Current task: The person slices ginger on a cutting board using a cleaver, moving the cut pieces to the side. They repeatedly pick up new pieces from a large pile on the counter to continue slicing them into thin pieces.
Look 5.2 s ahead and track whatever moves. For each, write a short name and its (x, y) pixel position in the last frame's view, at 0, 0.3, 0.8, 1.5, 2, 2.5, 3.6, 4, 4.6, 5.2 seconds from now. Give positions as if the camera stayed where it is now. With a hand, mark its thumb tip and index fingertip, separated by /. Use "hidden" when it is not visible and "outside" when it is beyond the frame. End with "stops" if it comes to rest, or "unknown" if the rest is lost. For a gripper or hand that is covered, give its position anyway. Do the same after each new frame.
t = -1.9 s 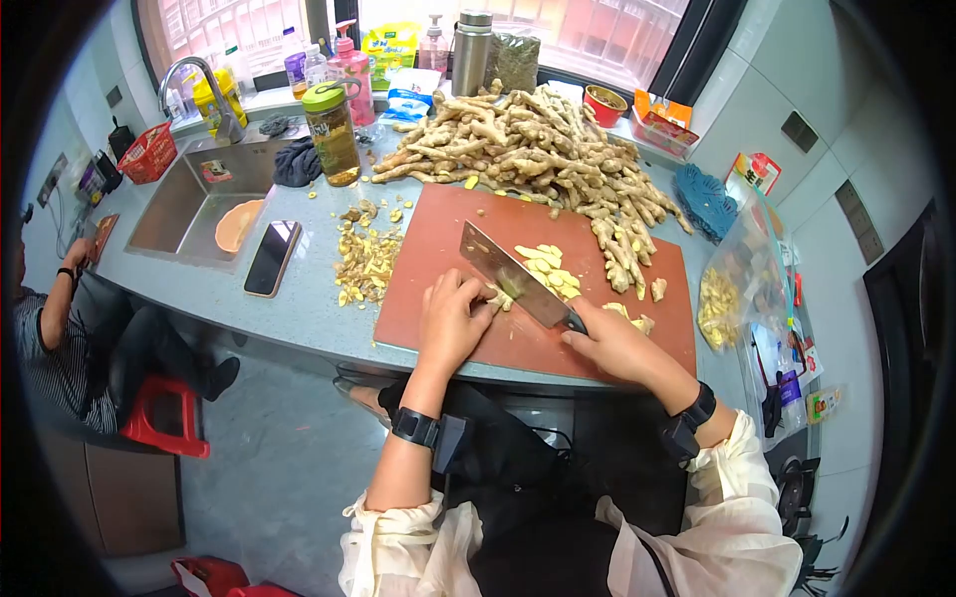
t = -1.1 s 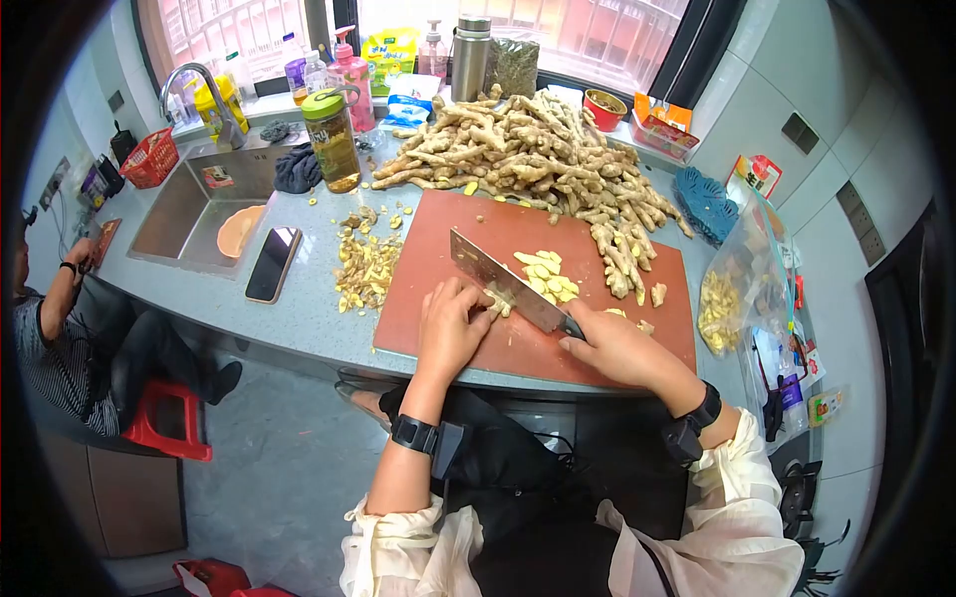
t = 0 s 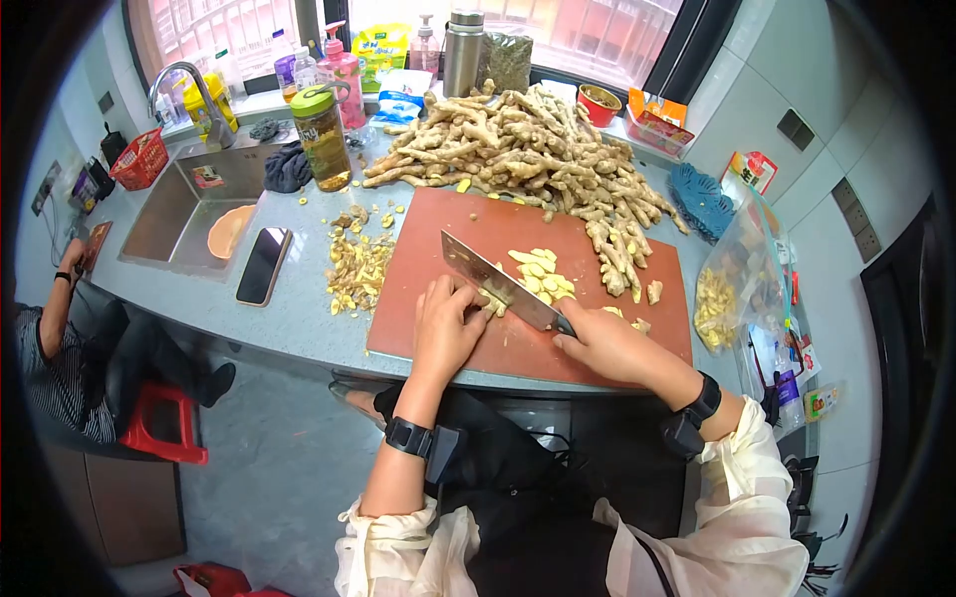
steel cleaver with black handle: (508, 287) (480, 269) (487, 279) (485, 274) (525, 279) (552, 294) (556, 289) (560, 288) (568, 291) (567, 293)
right hand: (557, 341)/(566, 319) (528, 319)/(537, 299) (536, 336)/(542, 314) (532, 327)/(540, 304) (566, 336)/(575, 316) (596, 347)/(597, 337) (584, 346)/(578, 334) (584, 350)/(577, 335) (587, 350)/(577, 331) (585, 348)/(578, 326)

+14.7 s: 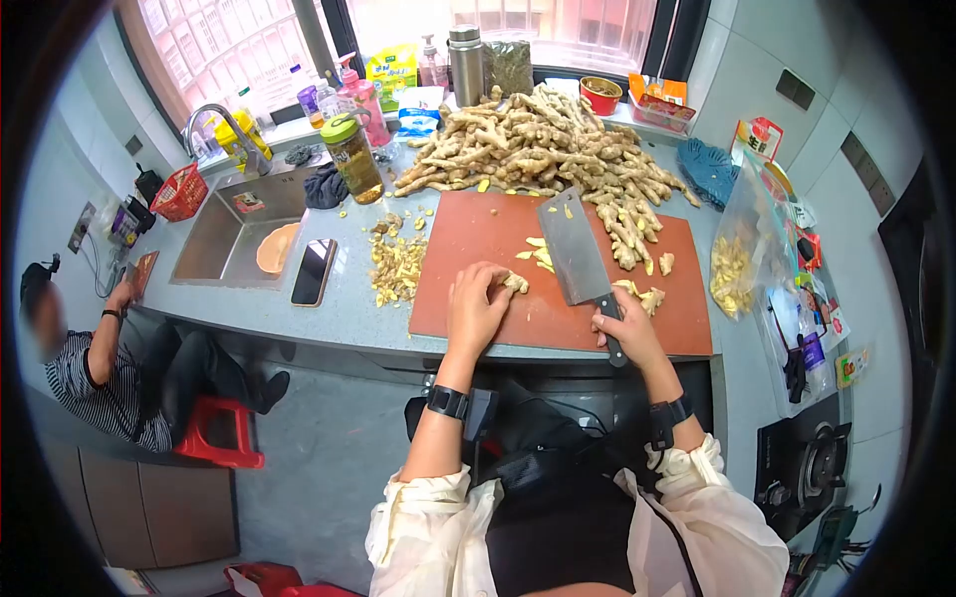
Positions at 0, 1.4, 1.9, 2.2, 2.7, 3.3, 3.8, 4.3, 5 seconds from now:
steel cleaver with black handle: (578, 258) (528, 265) (517, 254) (538, 262) (535, 264) (528, 249) (530, 259) (526, 255) (521, 248)
right hand: (594, 318)/(592, 298) (570, 313)/(571, 298) (554, 302)/(559, 290) (575, 311)/(579, 302) (574, 313)/(575, 303) (559, 299)/(567, 295) (566, 308)/(573, 303) (564, 303)/(571, 296) (557, 296)/(564, 290)

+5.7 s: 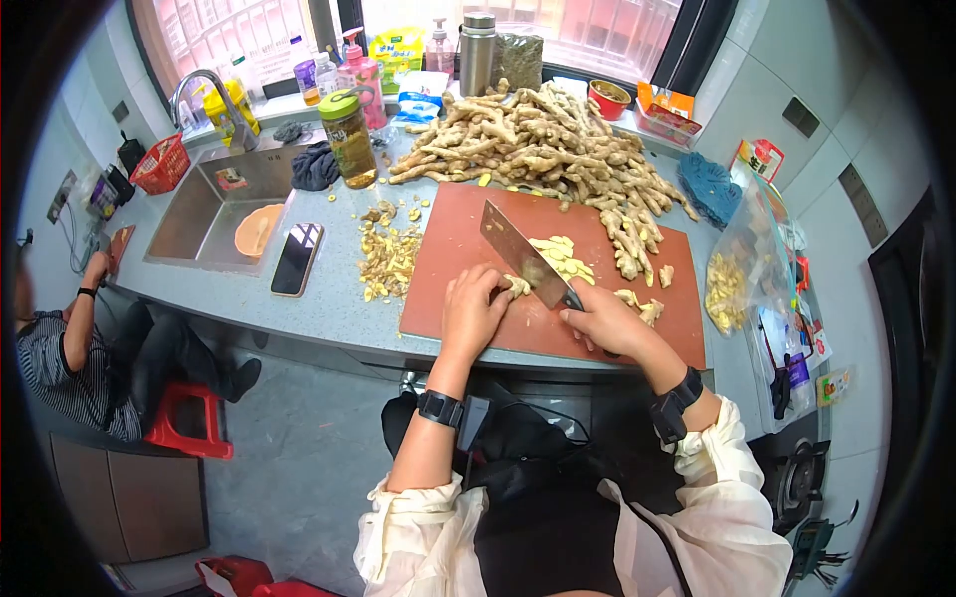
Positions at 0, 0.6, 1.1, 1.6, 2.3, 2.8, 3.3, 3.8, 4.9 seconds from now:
steel cleaver with black handle: (529, 260) (531, 257) (515, 249) (502, 242) (525, 255) (525, 254) (521, 254) (518, 245) (514, 254)
right hand: (564, 316)/(569, 307) (569, 314)/(570, 303) (551, 307)/(561, 290) (537, 297)/(545, 280) (561, 307)/(565, 300) (561, 307)/(567, 298) (560, 308)/(567, 292) (552, 301)/(555, 285) (556, 308)/(566, 290)

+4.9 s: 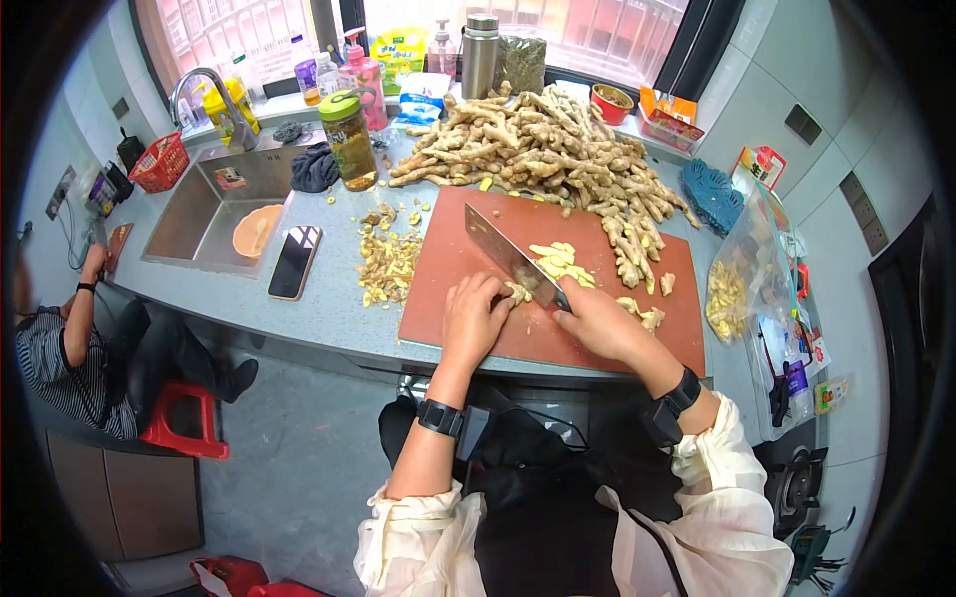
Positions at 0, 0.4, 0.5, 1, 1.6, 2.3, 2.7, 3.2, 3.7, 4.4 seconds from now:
right hand: (557, 316)/(568, 298) (539, 304)/(548, 286) (546, 302)/(550, 289) (563, 316)/(568, 310) (565, 315)/(565, 298) (564, 318)/(567, 304) (552, 310)/(559, 298) (563, 315)/(569, 307) (554, 308)/(564, 295) (564, 318)/(572, 313)

